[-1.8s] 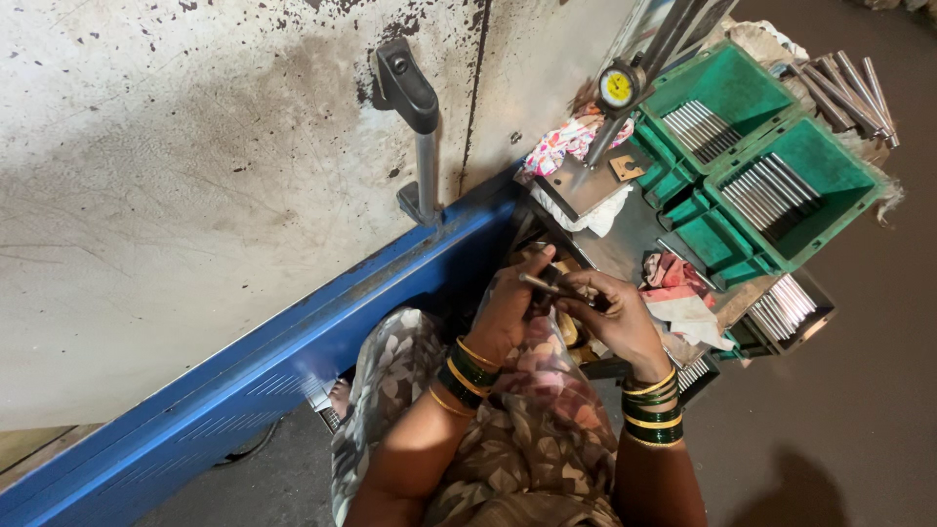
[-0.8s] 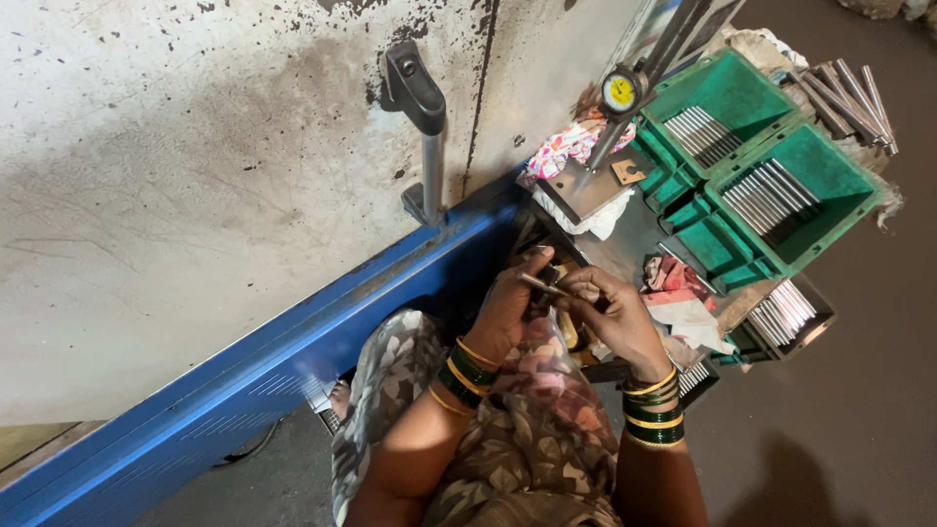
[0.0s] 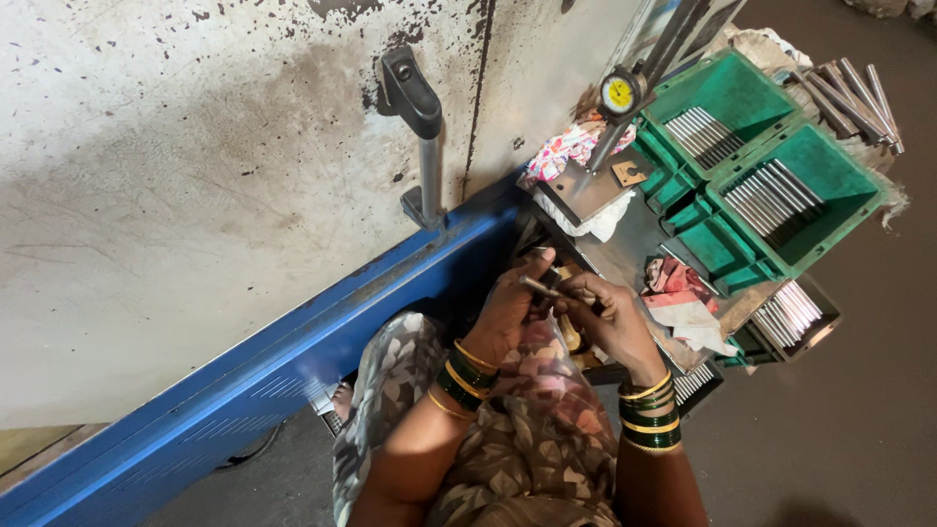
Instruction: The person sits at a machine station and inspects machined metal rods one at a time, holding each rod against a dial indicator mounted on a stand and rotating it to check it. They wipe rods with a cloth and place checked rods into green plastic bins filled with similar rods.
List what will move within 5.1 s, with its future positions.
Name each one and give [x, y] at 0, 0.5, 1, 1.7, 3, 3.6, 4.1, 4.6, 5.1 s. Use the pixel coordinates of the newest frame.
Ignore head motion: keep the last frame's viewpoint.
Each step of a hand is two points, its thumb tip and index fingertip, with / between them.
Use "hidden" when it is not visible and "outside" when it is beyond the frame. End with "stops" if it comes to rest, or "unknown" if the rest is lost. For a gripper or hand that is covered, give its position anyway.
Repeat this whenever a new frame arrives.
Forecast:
machined steel rod: [553, 291] [553, 299] [561, 290] [564, 291] [657, 252] [626, 223] [625, 247] [591, 264] [584, 259]
dark metal snap gauge: [545, 287] [548, 290] [536, 290] [541, 286] hidden [631, 164] stops
notched square gauge plate: [628, 173] [628, 173] [628, 173] [628, 173] hidden [569, 247] [575, 265] [573, 265] [569, 258]
left hand: [544, 255]/[553, 269] [549, 261]/[552, 282] [535, 252]/[546, 280] [539, 256]/[550, 276] [601, 234]/[607, 218] [559, 245]/[563, 244] [572, 242]/[576, 253] [574, 246]/[589, 241] [564, 238]/[583, 232]
right hand: [565, 305]/[561, 295] [542, 318]/[546, 299] [556, 306]/[565, 284] [548, 314]/[557, 296] [644, 255]/[637, 273] [617, 222]/[620, 233] [632, 279]/[640, 242] [605, 281]/[608, 262] [594, 275]/[594, 258]

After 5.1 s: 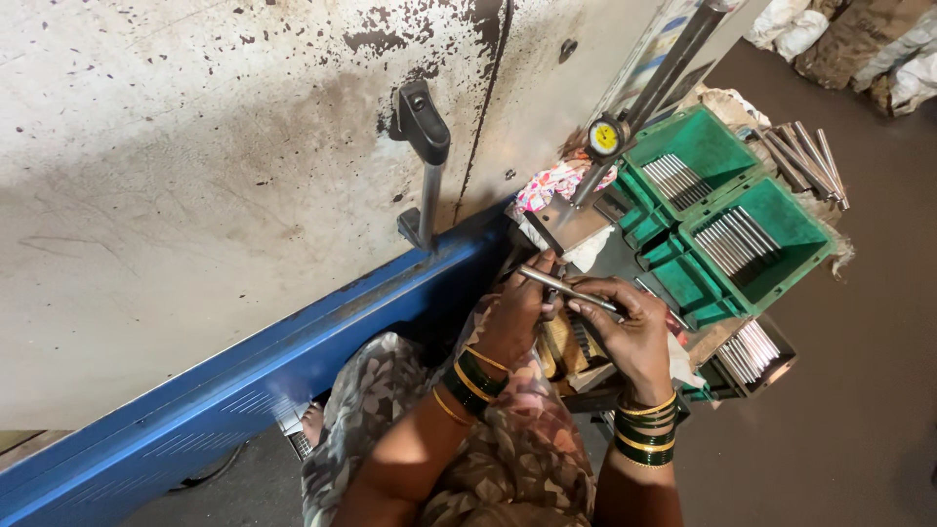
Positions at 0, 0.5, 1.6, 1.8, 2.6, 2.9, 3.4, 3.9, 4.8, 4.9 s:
machined steel rod: [567, 288] [558, 288] [556, 291] [555, 291] [540, 294] [540, 295] [540, 294] [543, 306] [588, 296] [597, 296]
notched square gauge plate: [552, 287] [545, 285] [538, 289] [537, 289] [535, 289] [538, 287] [533, 292] [541, 293] [562, 287] [566, 288]
left hand: [548, 268]/[566, 263] [538, 254]/[558, 265] [530, 265]/[538, 276] [530, 263]/[541, 274] [526, 264]/[536, 277] [528, 266]/[539, 276] [525, 265]/[536, 274] [531, 271]/[543, 281] [537, 271]/[542, 267] [541, 278]/[543, 269]
right hand: [576, 305]/[577, 289] [563, 305]/[565, 284] [567, 308]/[566, 290] [567, 309]/[567, 290] [559, 308]/[561, 291] [557, 308]/[552, 300] [555, 311]/[556, 296] [543, 326]/[546, 308] [570, 305]/[564, 308] [576, 306]/[570, 312]

